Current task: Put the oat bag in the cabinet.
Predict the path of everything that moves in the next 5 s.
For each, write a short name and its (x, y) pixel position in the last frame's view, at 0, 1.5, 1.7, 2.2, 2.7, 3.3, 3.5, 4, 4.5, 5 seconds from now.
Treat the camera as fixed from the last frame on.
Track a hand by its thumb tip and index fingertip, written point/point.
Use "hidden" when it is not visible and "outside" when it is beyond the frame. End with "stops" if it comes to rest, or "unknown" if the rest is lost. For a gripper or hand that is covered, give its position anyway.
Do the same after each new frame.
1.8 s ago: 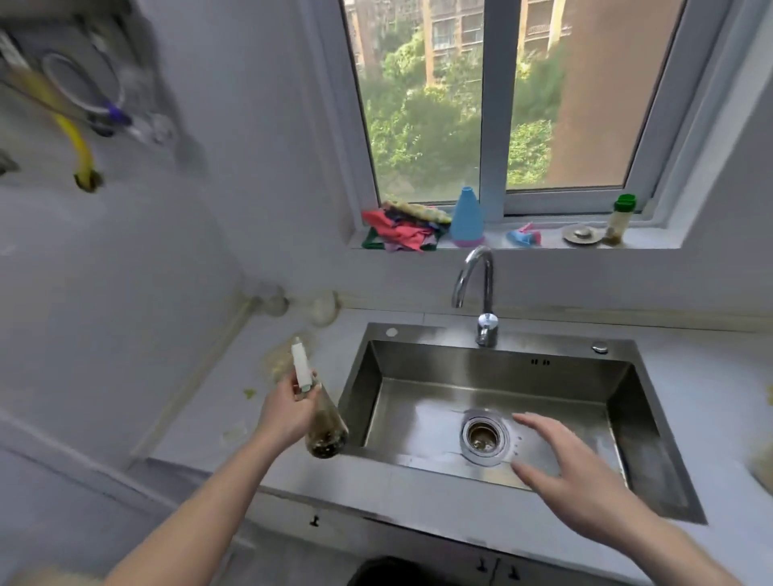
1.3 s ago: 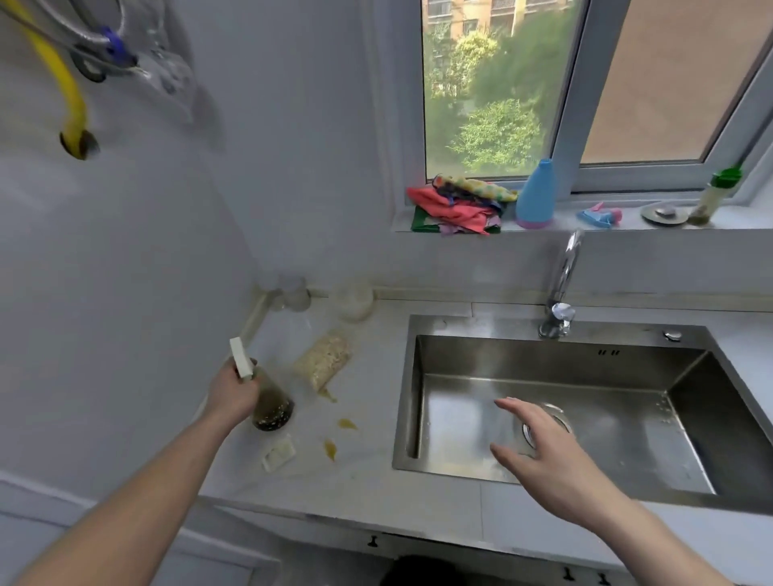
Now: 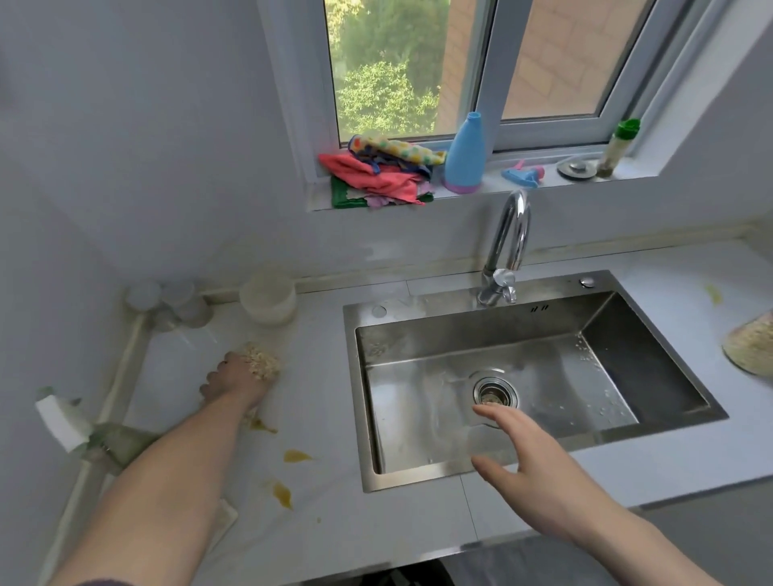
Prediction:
fuller zip bag of oats: (257, 365) outside outside outside outside stops
left hand: (271, 376)/(231, 362) outside outside outside/(766, 335) outside unknown
right hand: (475, 453)/(472, 401) outside outside outside outside unknown

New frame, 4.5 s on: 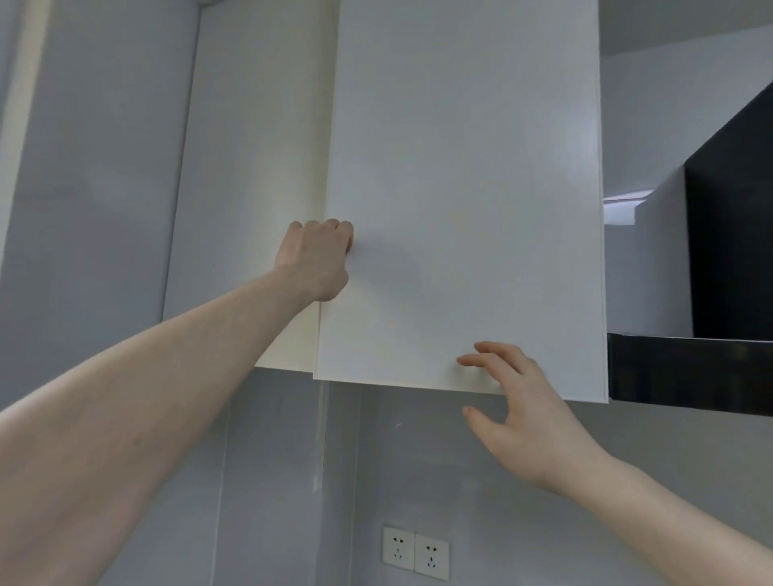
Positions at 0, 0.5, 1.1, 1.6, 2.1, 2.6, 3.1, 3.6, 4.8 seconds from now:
white cabinet door with black knob: (465, 181) (493, 105) outside outside hidden hidden hidden hidden hidden
left hand: (328, 256)/(344, 246) (325, 197)/(353, 189) unknown
right hand: (468, 406)/(458, 360) (537, 472)/(519, 398) outside outside outside outside outside outside outside

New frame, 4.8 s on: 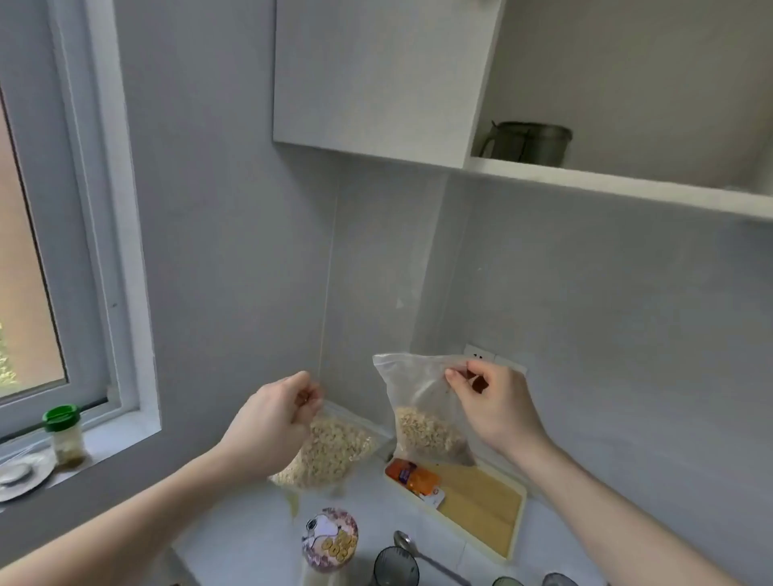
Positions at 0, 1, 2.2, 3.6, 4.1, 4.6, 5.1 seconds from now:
fuller zip bag of oats: (325, 451) (506, 79) (683, 21) (687, 126) (711, 113) stops
half-full zip bag of oats: (425, 411) (722, 45) hidden hidden hidden outside outside
left hand: (311, 399)/(310, 405) outside outside (699, 71)/(706, 68) (703, 1)/outside (452, 298)/(459, 278) (354, 491)/(345, 447)
right hand: (450, 367)/(446, 379) outside outside outside outside (536, 295)/(535, 258) (435, 489)/(433, 459)

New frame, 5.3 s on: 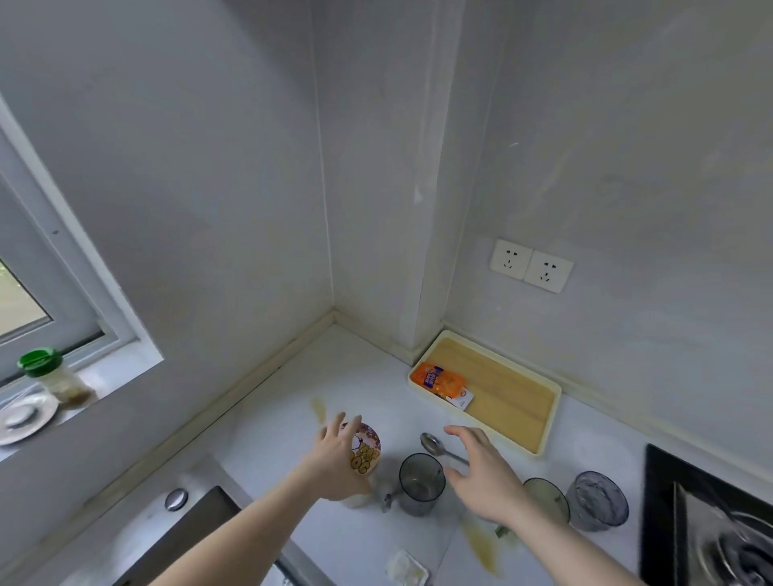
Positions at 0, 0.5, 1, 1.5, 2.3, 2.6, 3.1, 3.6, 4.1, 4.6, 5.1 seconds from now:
oat jar with cartoon lid: (361, 460) (370, 465) (357, 460) (360, 304) outside outside outside outside outside outside outside
left hand: (372, 486)/(357, 414) (375, 486)/(362, 428) (374, 452)/(360, 373) (427, 300)/(381, 129) unknown
right hand: (445, 462)/(443, 426) (449, 474)/(446, 438) (475, 429)/(470, 385) (519, 265)/(520, 190) outside outside outside outside outside outside outside

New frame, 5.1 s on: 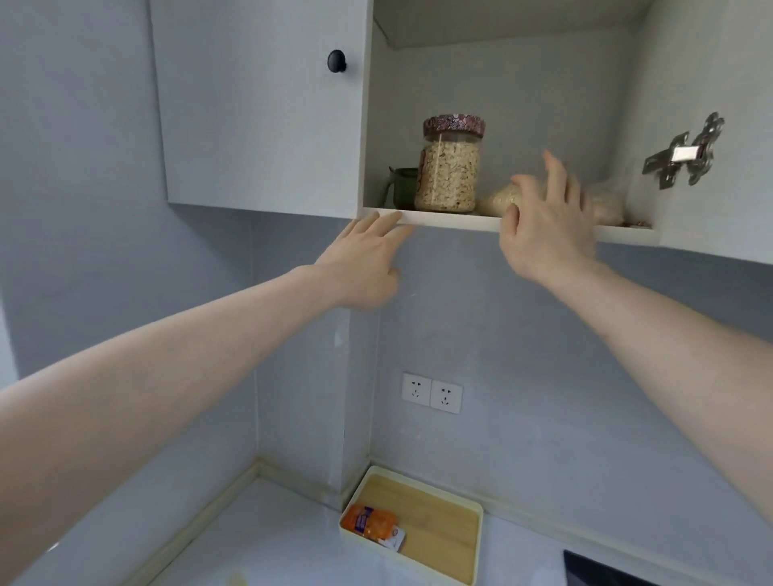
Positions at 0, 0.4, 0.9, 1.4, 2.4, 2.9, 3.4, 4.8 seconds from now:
white cabinet door with black knob: (728, 121) (728, 121) (728, 121) outside hidden outside (577, 20) (551, 162)
left hand: (392, 266)/(409, 219) (364, 293)/(392, 233) (409, 262)/(446, 177) (640, 276)/(696, 107) (481, 159)/outside (274, 232)/(289, 120) (321, 244)/(346, 187) (321, 422)/(345, 377)
right hand: (518, 207)/(520, 184) (501, 245)/(498, 218) (494, 294)/(494, 232) outside/(738, 326) unknown

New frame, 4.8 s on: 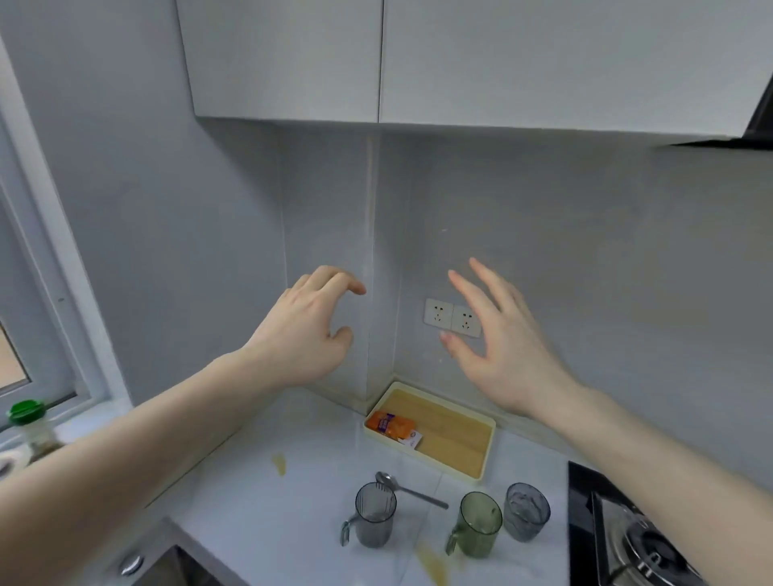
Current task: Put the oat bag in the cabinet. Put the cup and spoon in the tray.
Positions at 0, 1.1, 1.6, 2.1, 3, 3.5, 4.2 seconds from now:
grey transparent mug with handle: (373, 515) (373, 515) (399, 519) (405, 491) (446, 427) (442, 439) (438, 440)
green transparent mug with handle: (477, 524) (477, 524) (507, 510) (490, 508) (502, 507) (495, 504) (478, 445)
left hand: (340, 328)/(362, 291) (356, 579)/(347, 539) (359, 566)/(358, 572) (376, 532)/(377, 543) (436, 445)/(434, 453) (421, 455)/(426, 460) (367, 502)/(362, 481)
right hand: (445, 330)/(454, 269) outside/(488, 555) (501, 556)/(494, 512) (477, 552)/(477, 499) (494, 549)/(503, 503) (488, 542)/(496, 500) (479, 465)/(482, 428)

